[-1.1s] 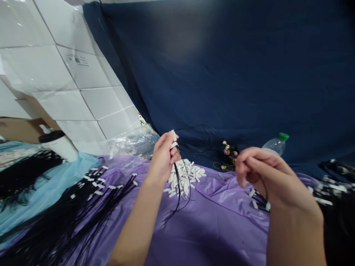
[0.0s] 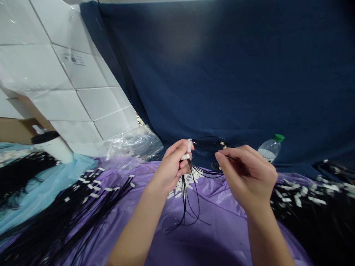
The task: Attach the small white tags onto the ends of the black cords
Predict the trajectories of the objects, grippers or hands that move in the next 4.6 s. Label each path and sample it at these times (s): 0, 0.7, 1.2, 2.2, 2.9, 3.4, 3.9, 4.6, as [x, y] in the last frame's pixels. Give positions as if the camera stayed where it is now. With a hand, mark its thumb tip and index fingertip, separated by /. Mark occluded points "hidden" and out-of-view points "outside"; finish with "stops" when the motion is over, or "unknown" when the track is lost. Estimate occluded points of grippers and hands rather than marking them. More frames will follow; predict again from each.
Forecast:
black cord bundle with white end tags: [190, 162] [191, 164] [198, 170] [175, 148] [191, 160] [197, 167] [197, 166] [203, 173]
left hand: [191, 140]/[193, 149] [193, 141]/[194, 151] [203, 148]/[200, 159] [166, 131]/[170, 139] [190, 140]/[192, 148] [197, 144]/[198, 153] [197, 144]/[198, 153] [207, 149]/[206, 160]
right hand: [220, 155]/[219, 157] [219, 156]/[218, 157] [217, 157]/[214, 156] [205, 146]/[198, 149] [221, 156]/[216, 154] [220, 154]/[214, 158] [220, 157]/[216, 155] [220, 153]/[217, 155]

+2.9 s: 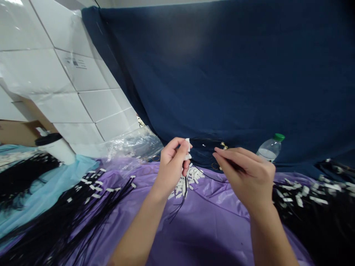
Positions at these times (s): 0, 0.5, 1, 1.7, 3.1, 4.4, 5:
black cord bundle with white end tags: [190, 160] [196, 167] [196, 166] [202, 173] [203, 174] [182, 162] [176, 164]
left hand: [189, 140]/[191, 148] [195, 145]/[197, 154] [195, 144]/[197, 153] [205, 149]/[204, 160] [203, 148]/[202, 161] [174, 134]/[178, 143] [173, 134]/[171, 142]
right hand: [219, 156]/[214, 154] [218, 155]/[213, 159] [218, 157]/[214, 155] [218, 153]/[215, 155] [221, 153]/[219, 158] [198, 171]/[196, 171] [187, 172]/[187, 175]

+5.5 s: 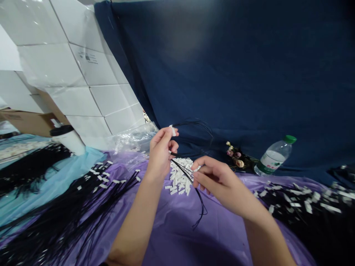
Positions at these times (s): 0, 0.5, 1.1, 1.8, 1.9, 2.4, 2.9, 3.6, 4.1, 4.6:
black cord bundle with white end tags: [175, 160] [182, 157] [189, 164] [187, 166] [186, 166] [187, 168] [189, 171] [189, 174] [183, 164] [182, 158]
left hand: [174, 127]/[176, 132] [182, 130]/[182, 132] [191, 134]/[194, 137] [191, 134]/[196, 137] [191, 134]/[195, 137] [193, 136]/[196, 139] [201, 140]/[201, 142] [201, 141]/[202, 145] [187, 133]/[190, 136] [177, 131]/[179, 134]
right hand: [194, 173]/[191, 173] [243, 138]/[235, 137] [221, 154]/[219, 155] [219, 157]/[217, 159] [219, 157]/[216, 159] [221, 158]/[217, 157] [213, 159]/[209, 154] [210, 158]/[208, 157] [222, 156]/[222, 144] [193, 169]/[191, 172]

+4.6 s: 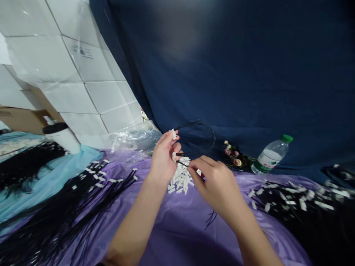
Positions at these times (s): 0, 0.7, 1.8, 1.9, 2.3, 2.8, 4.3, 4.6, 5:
black cord bundle with white end tags: [180, 157] [175, 157] [181, 158] [182, 158] [184, 160] [186, 163] [191, 169] [189, 166] [174, 154]
left hand: [175, 129]/[177, 133] [168, 130]/[173, 131] [183, 132]/[181, 134] [184, 132]/[183, 134] [189, 134]/[189, 136] [192, 135]/[191, 137] [200, 140]/[200, 147] [197, 138]/[198, 143] [172, 127]/[176, 131]
right hand: [192, 168]/[189, 171] [188, 173]/[185, 179] [237, 147]/[229, 144] [240, 140]/[230, 142] [253, 135]/[250, 128] [215, 160]/[210, 163] [207, 156]/[206, 155] [209, 156]/[207, 151] [202, 178]/[201, 181]

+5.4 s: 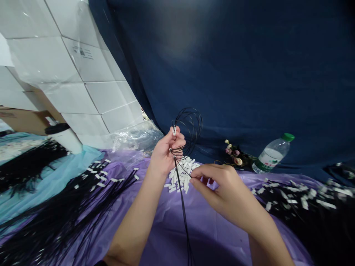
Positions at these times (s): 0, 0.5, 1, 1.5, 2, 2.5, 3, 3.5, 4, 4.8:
black cord bundle with white end tags: [175, 152] [173, 151] [177, 154] [185, 162] [186, 164] [189, 165] [192, 168] [193, 169] [178, 157] [181, 158]
left hand: [175, 128]/[178, 129] [171, 127]/[175, 131] [178, 127]/[180, 131] [191, 133]/[192, 136] [193, 136]/[195, 139] [196, 137]/[197, 142] [201, 139]/[199, 145] [202, 140]/[202, 146] [178, 128]/[177, 132] [181, 130]/[179, 135]
right hand: [195, 181]/[191, 185] [228, 148]/[222, 147] [279, 136]/[269, 131] [210, 156]/[211, 157] [212, 156]/[214, 159] [214, 156]/[214, 157] [215, 156]/[217, 158] [218, 157]/[218, 163] [223, 159]/[227, 161] [195, 168]/[196, 169]

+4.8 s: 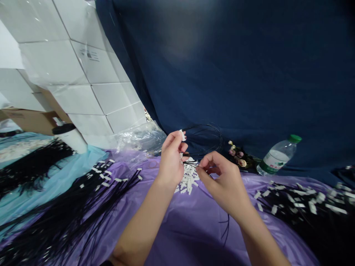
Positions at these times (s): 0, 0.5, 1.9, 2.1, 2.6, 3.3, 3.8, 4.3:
black cord bundle with white end tags: [186, 159] [184, 156] [172, 151] [165, 148] [168, 149] [190, 163] [193, 163] [195, 164]
left hand: [186, 131]/[184, 136] [181, 129]/[180, 133] [170, 125]/[167, 130] [160, 123]/[157, 130] [166, 125]/[162, 130] [194, 134]/[193, 138] [198, 136]/[199, 137] [200, 137]/[200, 140]
right hand: [200, 169]/[202, 170] [204, 169]/[198, 169] [220, 174]/[223, 172] [237, 173]/[234, 174] [264, 172]/[249, 168] [215, 160]/[211, 160] [215, 160]/[209, 159] [221, 155]/[214, 153]

